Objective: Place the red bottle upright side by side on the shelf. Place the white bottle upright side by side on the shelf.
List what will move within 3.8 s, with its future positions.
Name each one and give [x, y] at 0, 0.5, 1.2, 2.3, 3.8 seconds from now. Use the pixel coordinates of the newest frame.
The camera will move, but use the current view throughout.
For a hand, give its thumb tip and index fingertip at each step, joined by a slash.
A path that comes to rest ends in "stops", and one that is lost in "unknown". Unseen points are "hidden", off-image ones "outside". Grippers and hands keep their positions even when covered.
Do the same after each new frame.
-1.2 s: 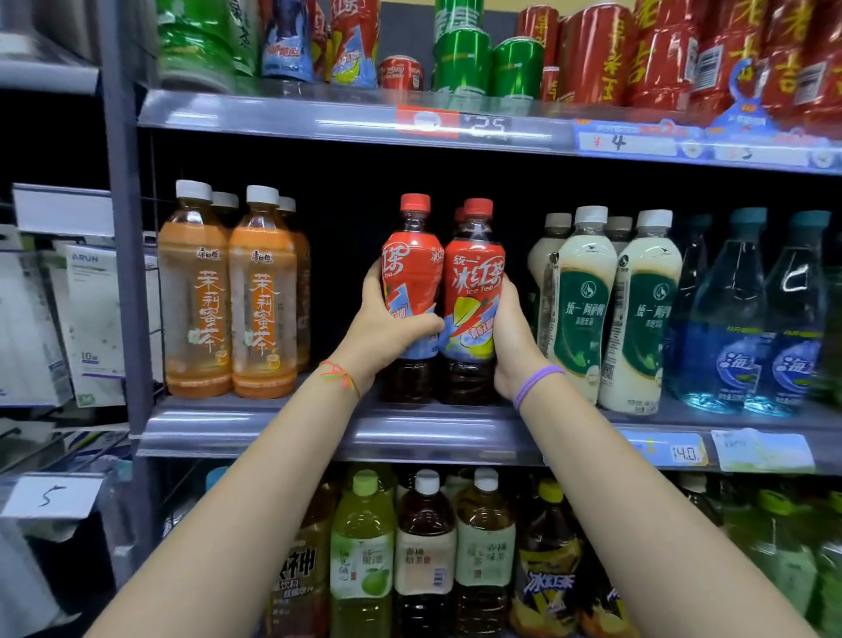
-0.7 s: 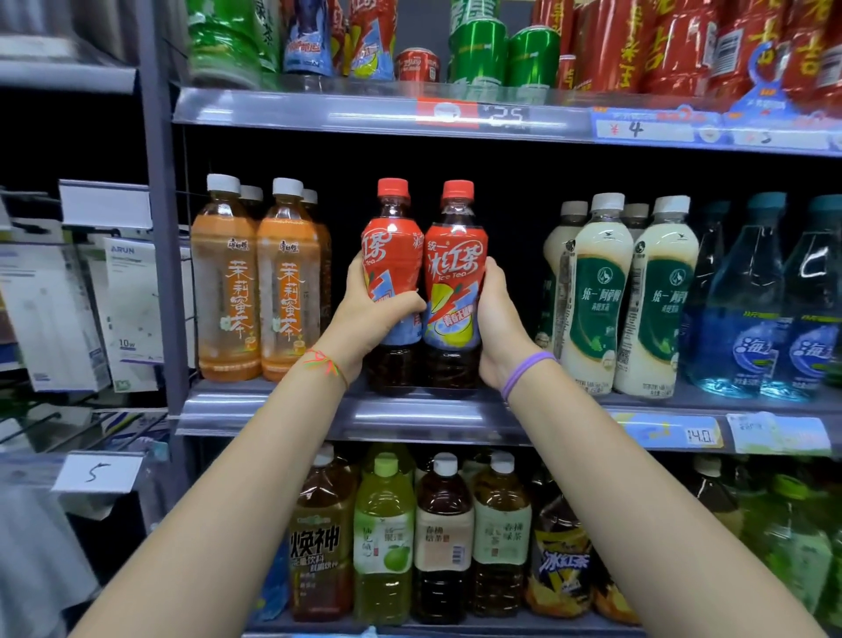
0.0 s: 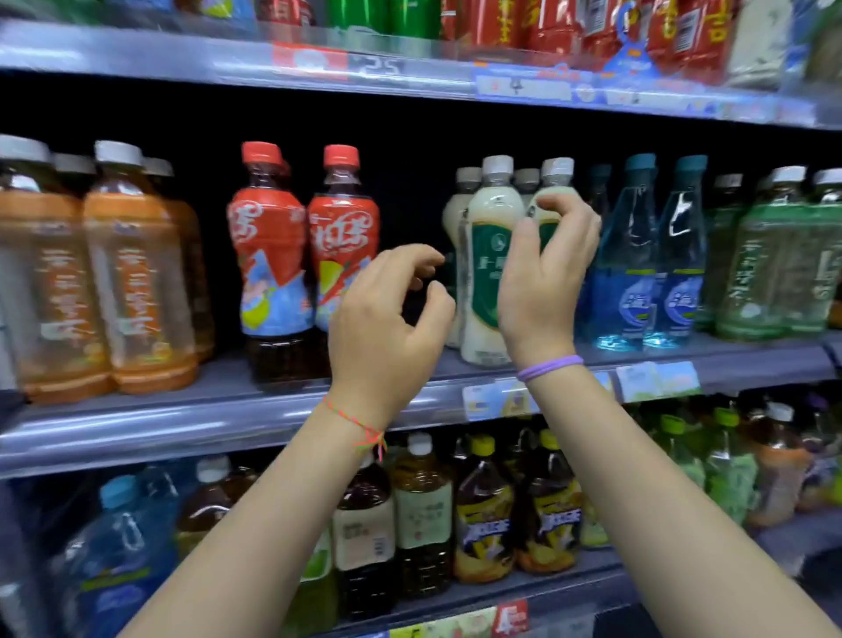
white milk tea bottle with green label: [492, 260] [498, 264] [465, 266] [433, 269] [433, 269]
white milk tea bottle with green label: [553, 237] [584, 260] [557, 261] [533, 266] [533, 266]
blue drink bottle: [626, 257] [626, 257] [626, 257] [629, 260] [601, 259]
blue drink bottle: [679, 255] [679, 255] [679, 255] [673, 258] [653, 257]
left hand: [436, 282]/[438, 246] [532, 252]/[462, 249] [520, 255]/[480, 256] [637, 215]/[639, 241] [810, 245]/[752, 223]
right hand: [536, 226]/[538, 212] [569, 228]/[519, 252] [546, 229]/[505, 250] [678, 222]/[638, 244] outside

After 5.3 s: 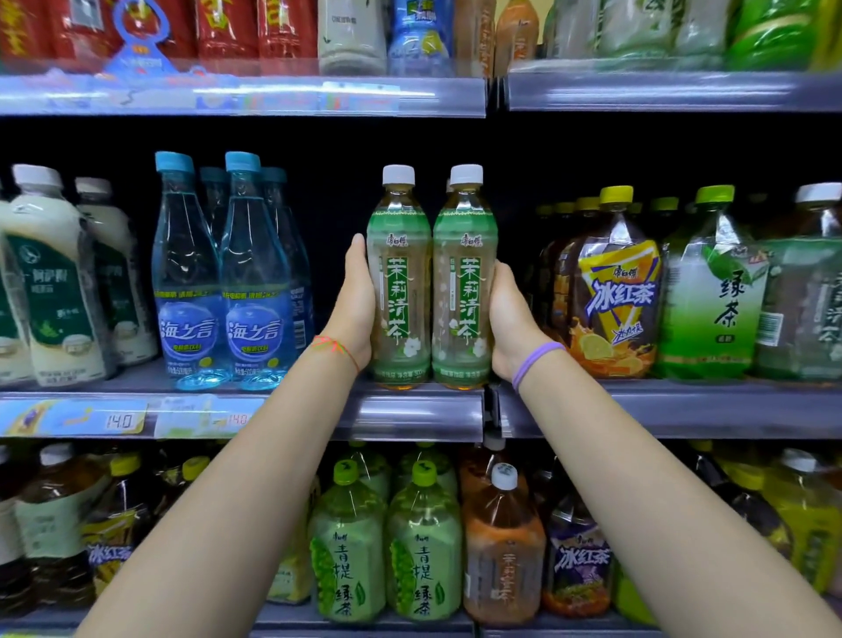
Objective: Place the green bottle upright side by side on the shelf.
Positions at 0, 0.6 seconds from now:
green jasmine tea bottle: [399, 279] [359, 283]
green jasmine tea bottle: [464, 279] [427, 283]
left hand: [361, 228]/[405, 251] [343, 244]/[380, 266]
right hand: [488, 261]/[451, 282] [447, 274]/[420, 294]

